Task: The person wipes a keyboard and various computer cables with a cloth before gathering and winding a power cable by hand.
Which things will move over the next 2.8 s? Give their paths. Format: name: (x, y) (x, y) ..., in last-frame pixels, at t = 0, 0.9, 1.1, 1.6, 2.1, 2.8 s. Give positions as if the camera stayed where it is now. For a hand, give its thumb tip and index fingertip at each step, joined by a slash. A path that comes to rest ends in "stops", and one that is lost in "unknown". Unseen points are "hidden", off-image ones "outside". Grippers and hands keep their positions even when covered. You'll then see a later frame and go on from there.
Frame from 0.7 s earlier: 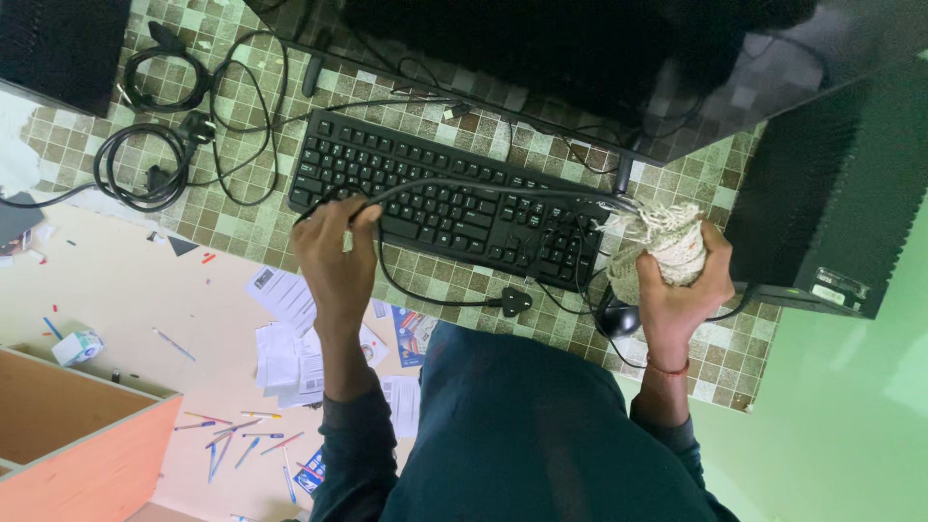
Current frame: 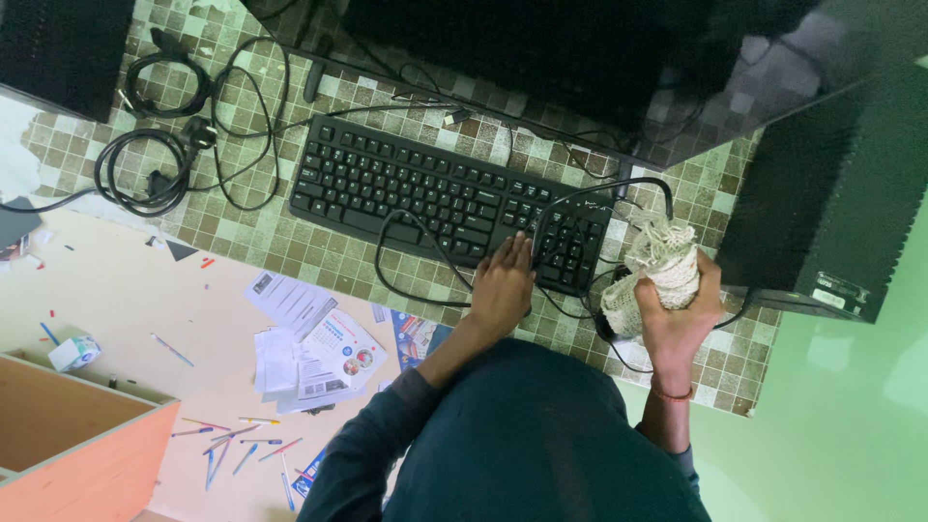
white stringy cloth: (655, 271) (580, 310) (581, 290) (662, 279) (617, 272) (608, 284)
black power cable with three-pin plug: (442, 257) (394, 291) (419, 307) (511, 252) (500, 262) (497, 257)
left hand: (531, 274)/(524, 239) (528, 295)/(550, 276) (536, 290)/(531, 277) (528, 261)/(518, 251) (518, 268)/(511, 262) (514, 262)/(504, 253)
right hand: (650, 276)/(685, 249) (585, 333)/(585, 288) (587, 303)/(593, 270) (655, 300)/(679, 264) (600, 295)/(622, 241) (606, 295)/(625, 263)

